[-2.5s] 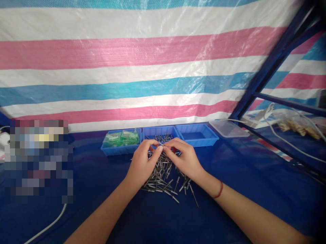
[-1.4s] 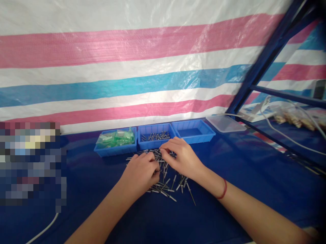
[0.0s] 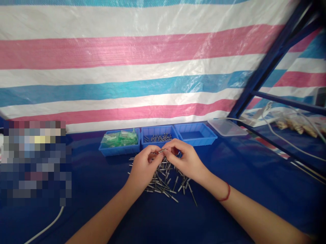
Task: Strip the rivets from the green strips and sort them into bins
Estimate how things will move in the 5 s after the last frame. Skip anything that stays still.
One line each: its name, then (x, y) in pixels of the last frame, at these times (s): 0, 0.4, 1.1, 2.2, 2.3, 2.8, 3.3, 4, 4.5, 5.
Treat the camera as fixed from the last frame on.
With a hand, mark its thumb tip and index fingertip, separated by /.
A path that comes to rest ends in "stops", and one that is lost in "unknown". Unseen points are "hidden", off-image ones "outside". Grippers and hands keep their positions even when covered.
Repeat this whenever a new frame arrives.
left hand: (163, 154)/(163, 154) (162, 152)/(161, 152) (153, 150)/(156, 149) (160, 165)/(162, 167) (161, 165)/(162, 167) (160, 165)/(162, 166) (163, 162)/(161, 160) (162, 149)/(162, 147) (165, 153)/(166, 151) (160, 148)/(158, 146)
right hand: (166, 152)/(164, 153) (165, 151)/(163, 153) (166, 141)/(167, 145) (167, 148)/(169, 155) (166, 148)/(169, 157) (165, 150)/(168, 158) (165, 151)/(168, 159) (164, 150)/(163, 151) (166, 150)/(164, 152) (166, 148)/(162, 151)

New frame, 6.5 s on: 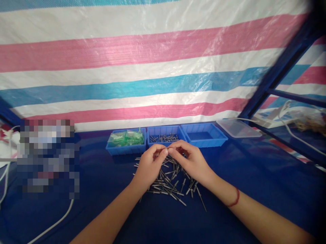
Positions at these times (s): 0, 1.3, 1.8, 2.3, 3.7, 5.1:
metal rivet: (168, 148) (165, 131) hidden hidden hidden hidden
left hand: (167, 150)/(168, 153) (157, 144)/(157, 141) (169, 165)/(171, 166) (175, 170)/(173, 167) (172, 156)/(173, 159) (167, 162)/(170, 161)
right hand: (171, 151)/(169, 152) (168, 136)/(166, 135) (179, 145)/(174, 142) (177, 150)/(172, 148) (174, 151)/(171, 151) (179, 145)/(179, 151)

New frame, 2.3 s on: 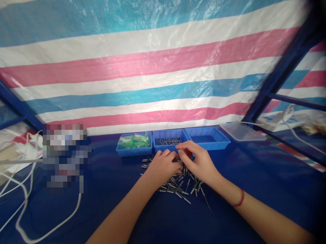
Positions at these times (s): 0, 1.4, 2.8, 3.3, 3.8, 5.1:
left hand: (180, 171)/(178, 168) (176, 157)/(178, 159) (172, 162)/(175, 162) (168, 165)/(172, 166) (173, 166)/(172, 168) (172, 163)/(173, 163)
right hand: (181, 152)/(176, 150) (178, 152)/(175, 152) (183, 147)/(183, 153) (182, 163)/(181, 165) (180, 164)/(181, 165) (177, 163)/(178, 165)

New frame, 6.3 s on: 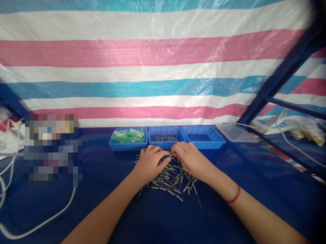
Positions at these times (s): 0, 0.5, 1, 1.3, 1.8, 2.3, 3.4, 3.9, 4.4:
metal rivet: (172, 155) (169, 153) (169, 150) (173, 131) hidden hidden hidden hidden hidden
left hand: (169, 159)/(169, 158) (171, 157)/(169, 159) (168, 152)/(167, 154) (164, 150)/(164, 148) (163, 159)/(166, 158) (167, 158)/(166, 159) (170, 158)/(168, 160) stops
right hand: (177, 154)/(174, 157) (172, 152)/(172, 154) (172, 152)/(169, 155) (176, 138)/(173, 139) (175, 150)/(175, 155) (173, 154)/(173, 160) stops

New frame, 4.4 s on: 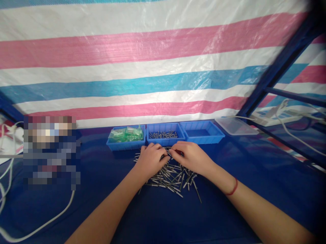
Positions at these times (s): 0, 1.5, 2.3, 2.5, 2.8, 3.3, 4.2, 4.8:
metal rivet: hidden (168, 147) (168, 145) (168, 145) (173, 130) hidden hidden hidden
left hand: (168, 156)/(166, 158) (166, 150)/(169, 149) (167, 149)/(167, 150) (166, 147)/(166, 148) (165, 147)/(166, 148) (169, 167)/(170, 170) (169, 165)/(166, 167) (169, 166)/(168, 169)
right hand: (172, 151)/(173, 157) (173, 149)/(171, 151) (170, 147)/(169, 147) (171, 148)/(169, 149) (176, 135)/(174, 135) (177, 141)/(174, 142) (176, 145)/(173, 148) (176, 147)/(172, 151)

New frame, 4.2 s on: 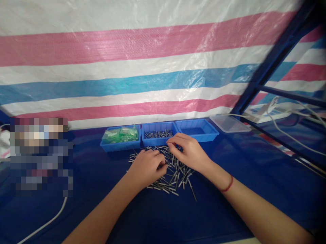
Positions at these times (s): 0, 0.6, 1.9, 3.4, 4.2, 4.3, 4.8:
left hand: (164, 165)/(161, 167) (164, 166)/(163, 169) (165, 152)/(165, 153) (168, 162)/(170, 156) (168, 162)/(169, 158) stops
right hand: (171, 144)/(167, 148) (170, 147)/(167, 151) (166, 148)/(165, 149) (177, 154)/(175, 156) (175, 155)/(172, 156) stops

